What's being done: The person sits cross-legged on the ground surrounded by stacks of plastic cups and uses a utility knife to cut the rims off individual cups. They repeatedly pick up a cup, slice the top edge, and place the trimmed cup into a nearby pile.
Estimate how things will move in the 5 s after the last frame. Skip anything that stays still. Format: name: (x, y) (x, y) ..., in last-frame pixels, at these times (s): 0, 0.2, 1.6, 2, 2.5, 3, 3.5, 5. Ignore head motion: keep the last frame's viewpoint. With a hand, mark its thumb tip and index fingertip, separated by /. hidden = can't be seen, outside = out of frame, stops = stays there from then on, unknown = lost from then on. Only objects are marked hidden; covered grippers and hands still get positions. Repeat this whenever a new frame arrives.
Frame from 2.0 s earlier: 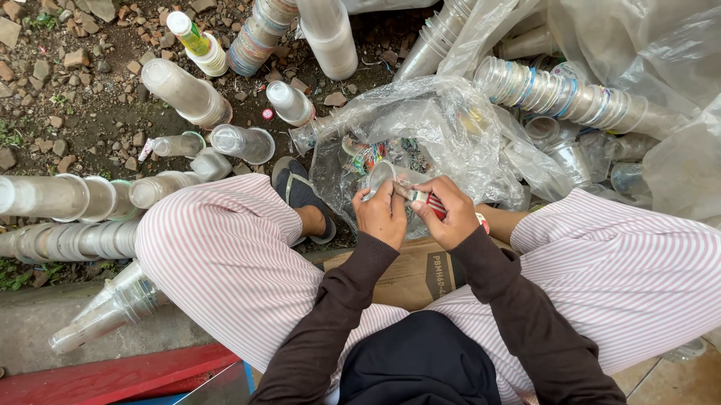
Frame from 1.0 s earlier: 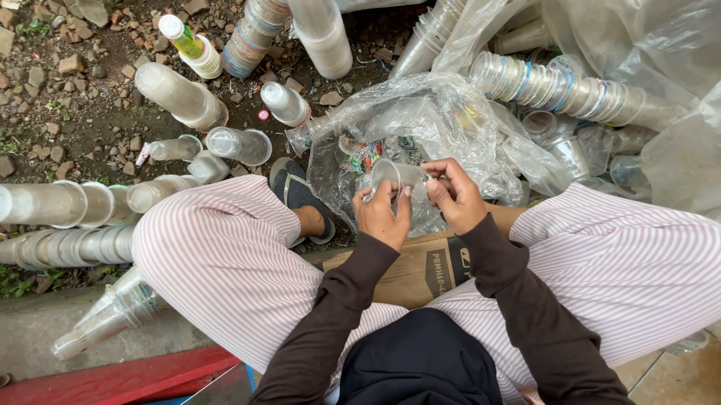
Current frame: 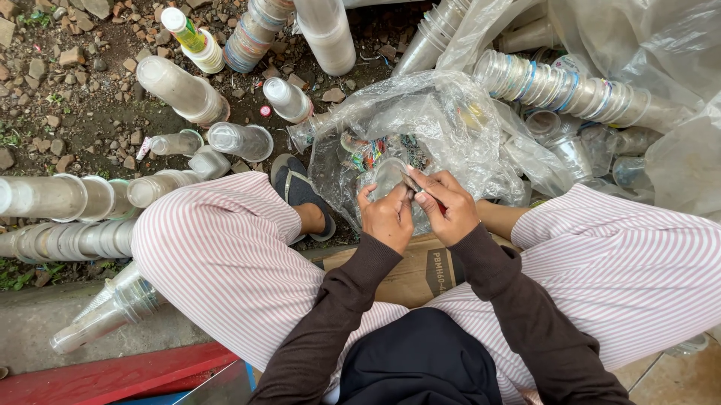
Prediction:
clear plastic cup: (393, 180) (392, 179) (391, 177) (409, 192) (385, 181) stops
red and white utility knife: (434, 198) (435, 198) (432, 204) (441, 178) (434, 196) stops
left hand: (404, 195)/(411, 190) (402, 197)/(409, 190) (399, 192)/(404, 197) (411, 205)/(419, 207) (393, 190)/(395, 184) (390, 188)/(394, 181) (398, 195)/(405, 195) (402, 190)/(395, 201)
right hand: (418, 193)/(408, 169) (420, 192)/(410, 167) (411, 199)/(406, 172) (429, 177)/(422, 157) (416, 194)/(420, 186) (409, 200)/(415, 189) (413, 188)/(416, 184) (414, 196)/(413, 184)

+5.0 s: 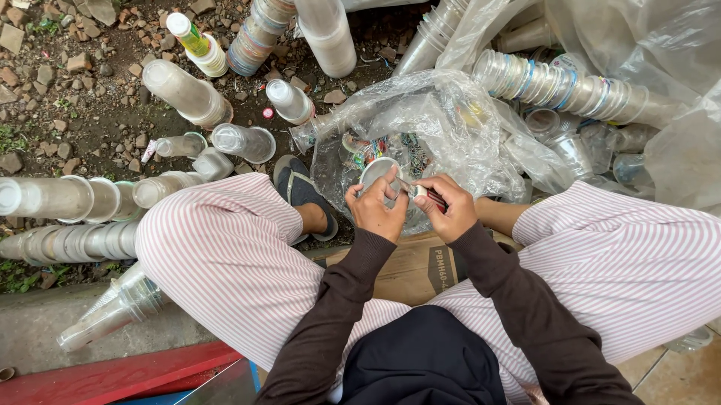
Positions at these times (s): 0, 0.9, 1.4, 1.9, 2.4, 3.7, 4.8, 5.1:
clear plastic cup: (384, 179) (383, 180) (388, 183) (386, 181) (390, 179) (402, 189) (398, 190) (392, 188)
left hand: (402, 190)/(395, 202) (398, 190)/(395, 196) (404, 193)/(401, 203) (408, 201)/(406, 202) (406, 194)/(408, 198) (415, 206)/(413, 212) (417, 211)/(418, 214) (411, 203)/(399, 208)
right hand: (414, 196)/(413, 185) (411, 201)/(414, 188) (418, 197)/(417, 185) (417, 204)/(410, 177) (415, 195)/(405, 177) (421, 183)/(413, 167) (416, 189)/(411, 179) (426, 182)/(419, 164)

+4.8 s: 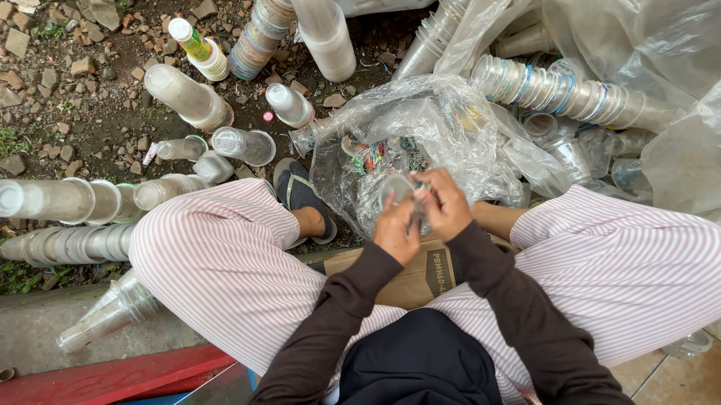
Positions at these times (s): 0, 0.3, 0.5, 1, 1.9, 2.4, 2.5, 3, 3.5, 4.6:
clear plastic cup: (398, 192) (392, 190) (386, 185) (389, 183) (378, 183) (382, 185) (382, 185) (373, 184) (383, 185) (372, 191)
red and white utility knife: (431, 196) (440, 190) (431, 204) (426, 205) (423, 200) (423, 202) (424, 202) (422, 210) (425, 192) (414, 212)
left hand: (416, 213)/(418, 216) (410, 206)/(398, 210) (400, 198)/(395, 211) (405, 206)/(405, 210) (391, 189)/(397, 195) (396, 200)/(397, 208) (395, 201)/(395, 207) (383, 195)/(384, 199) (397, 203)/(399, 200) (376, 204)/(383, 200)
right hand: (416, 191)/(410, 181) (425, 184)/(418, 166) (410, 205)/(408, 183) (409, 198)/(406, 180) (411, 196)/(403, 178) (409, 199)/(403, 176) (409, 198)/(403, 176) (404, 207)/(399, 185) (420, 184)/(409, 174) (400, 206)/(398, 189)

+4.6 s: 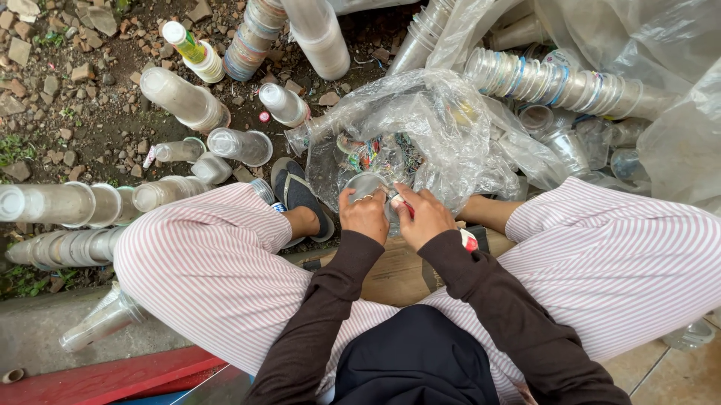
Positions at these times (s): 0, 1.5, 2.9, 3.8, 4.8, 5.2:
red and white utility knife: (411, 210) (404, 206) (425, 177) (402, 212) (408, 208) (408, 205)
right hand: (396, 205)/(395, 188) (389, 208)/(380, 181) (424, 171)/(409, 149) (387, 211)/(377, 185) (388, 210)/(388, 190) (389, 205)/(386, 189)

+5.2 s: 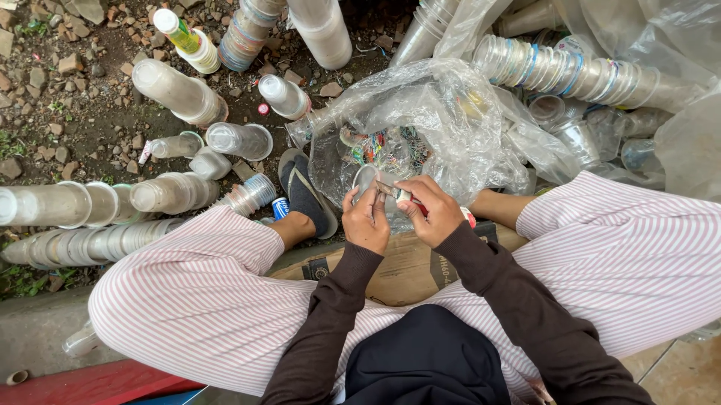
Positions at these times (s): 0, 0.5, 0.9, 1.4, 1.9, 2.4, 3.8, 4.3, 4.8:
clear plastic cup: (372, 185) (394, 194) (369, 182) (380, 186) (380, 179) (378, 180) (384, 181) (378, 179) (385, 187)
red and white utility knife: (418, 204) (432, 182) (424, 204) (425, 201) (420, 207) (422, 203) (427, 196) (420, 206) (421, 200)
left hand: (380, 193)/(385, 200) (402, 208)/(405, 210) (384, 196)/(385, 197) (404, 198)/(398, 202) (391, 197)/(390, 202) (391, 197)/(388, 204) (398, 197)/(401, 186) (387, 197)/(390, 197) (400, 205)/(401, 200)
right hand: (398, 203)/(395, 186) (418, 174)/(414, 166) (405, 203)/(401, 187) (413, 193)/(399, 175) (401, 210)/(393, 177) (403, 206)/(397, 169) (424, 187)/(410, 167) (403, 207)/(391, 177) (409, 193)/(396, 170)

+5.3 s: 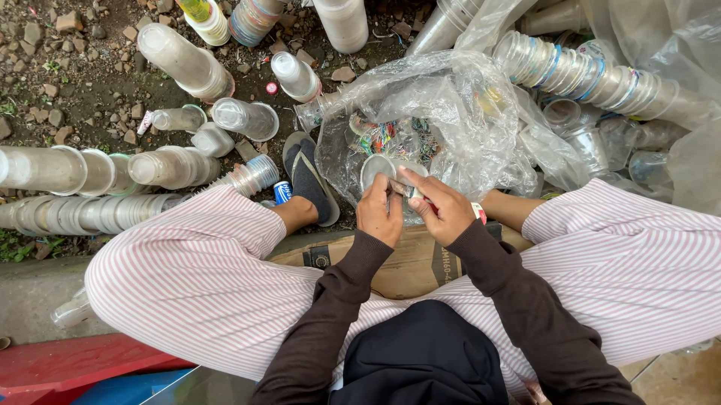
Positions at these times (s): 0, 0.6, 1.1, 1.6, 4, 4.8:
clear plastic cup: (383, 174) (383, 178) (388, 182) (397, 197) (50, 331) (106, 281)
red and white utility knife: (429, 201) (422, 208) (439, 193) (437, 195) (531, 184) (554, 192)
left hand: (397, 193)/(397, 193) (397, 197)/(397, 198) (399, 201)/(397, 207) (414, 210)/(421, 204) outside/(1, 333) (45, 277)/(6, 306)
right hand: (410, 201)/(401, 169) (406, 203)/(399, 174) (426, 177)/(412, 154) (424, 186)/(412, 159) (558, 149)/(553, 145) (586, 144)/(571, 143)

